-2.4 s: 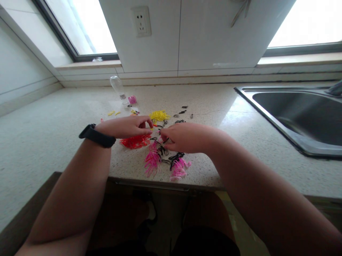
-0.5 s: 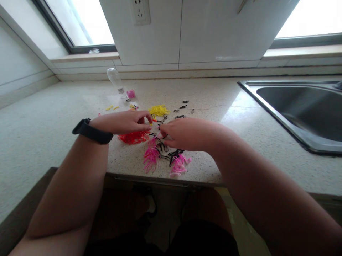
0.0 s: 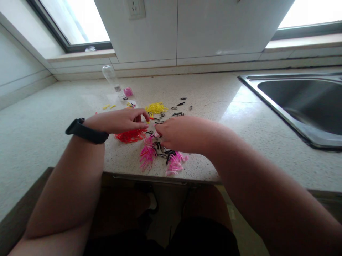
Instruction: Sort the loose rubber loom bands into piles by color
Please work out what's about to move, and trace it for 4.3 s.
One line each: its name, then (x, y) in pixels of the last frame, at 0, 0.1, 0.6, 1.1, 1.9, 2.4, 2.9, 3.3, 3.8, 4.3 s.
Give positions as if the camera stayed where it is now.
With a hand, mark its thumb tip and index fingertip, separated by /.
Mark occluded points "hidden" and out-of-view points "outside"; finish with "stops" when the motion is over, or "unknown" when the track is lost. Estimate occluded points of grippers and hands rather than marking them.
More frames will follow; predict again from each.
right hand: (165, 140)/(162, 137) (166, 141)/(162, 137) (164, 140)/(163, 138) (162, 140)/(163, 139) (162, 140)/(162, 138) (165, 140)/(162, 137) (161, 147)/(157, 144) (160, 143)/(160, 140) (161, 139)/(162, 136) (161, 138)/(161, 136)

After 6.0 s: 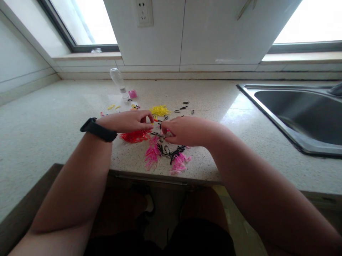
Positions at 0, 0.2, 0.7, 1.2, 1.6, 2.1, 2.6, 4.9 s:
right hand: (168, 139)/(168, 136) (168, 141)/(167, 137) (167, 144)/(164, 141) (167, 139)/(168, 139) (166, 139)/(169, 140) (166, 139)/(169, 139) (168, 139)/(170, 139) (162, 147)/(157, 148)

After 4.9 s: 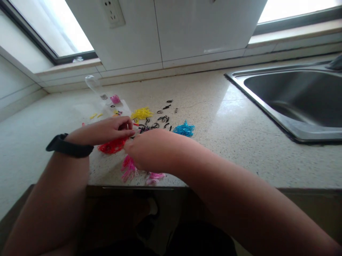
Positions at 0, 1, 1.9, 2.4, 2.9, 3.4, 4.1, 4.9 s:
yellow loom band: hidden hidden hidden (125, 115) (134, 112) hidden hidden hidden
pink loom band: hidden hidden hidden (138, 119) (148, 112) (139, 109) (131, 111) hidden
left hand: (136, 133)/(131, 132) (132, 129)/(130, 131) (129, 113)/(130, 118) (118, 110)/(124, 113) (134, 112)/(136, 111) (136, 116)/(139, 115) (129, 113)/(132, 114) (125, 111)/(128, 112)
right hand: (136, 155)/(134, 155) (133, 144)/(137, 145) (135, 137)/(139, 140) (135, 123)/(139, 125) (150, 113)/(150, 114) (140, 112)/(141, 109) (132, 114)/(138, 109) (135, 133)/(134, 133)

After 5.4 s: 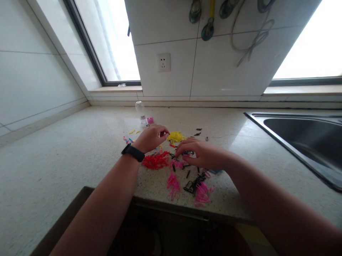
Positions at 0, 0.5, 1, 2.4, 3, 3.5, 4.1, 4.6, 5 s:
small pinch of black loom bands: hidden hidden hidden (199, 179) (199, 166) (196, 149) hidden hidden hidden
small pinch of black loom bands: hidden hidden hidden hidden (199, 179) (199, 179) (199, 179) (197, 179) (195, 159)
left hand: (168, 135)/(169, 136) (169, 135)/(170, 136) (171, 140)/(171, 142) (194, 193)/(194, 182) (181, 153)/(177, 152) (178, 154)/(176, 149) (179, 155)/(179, 154) (178, 153)/(176, 153) (178, 150)/(176, 151)
right hand: (183, 161)/(176, 160) (180, 168)/(171, 168) (186, 160)/(182, 162) (207, 183)/(203, 178) (203, 165)/(199, 163) (200, 151)/(197, 149) (202, 180)/(194, 174) (202, 177)/(196, 179) (200, 159)/(195, 160)

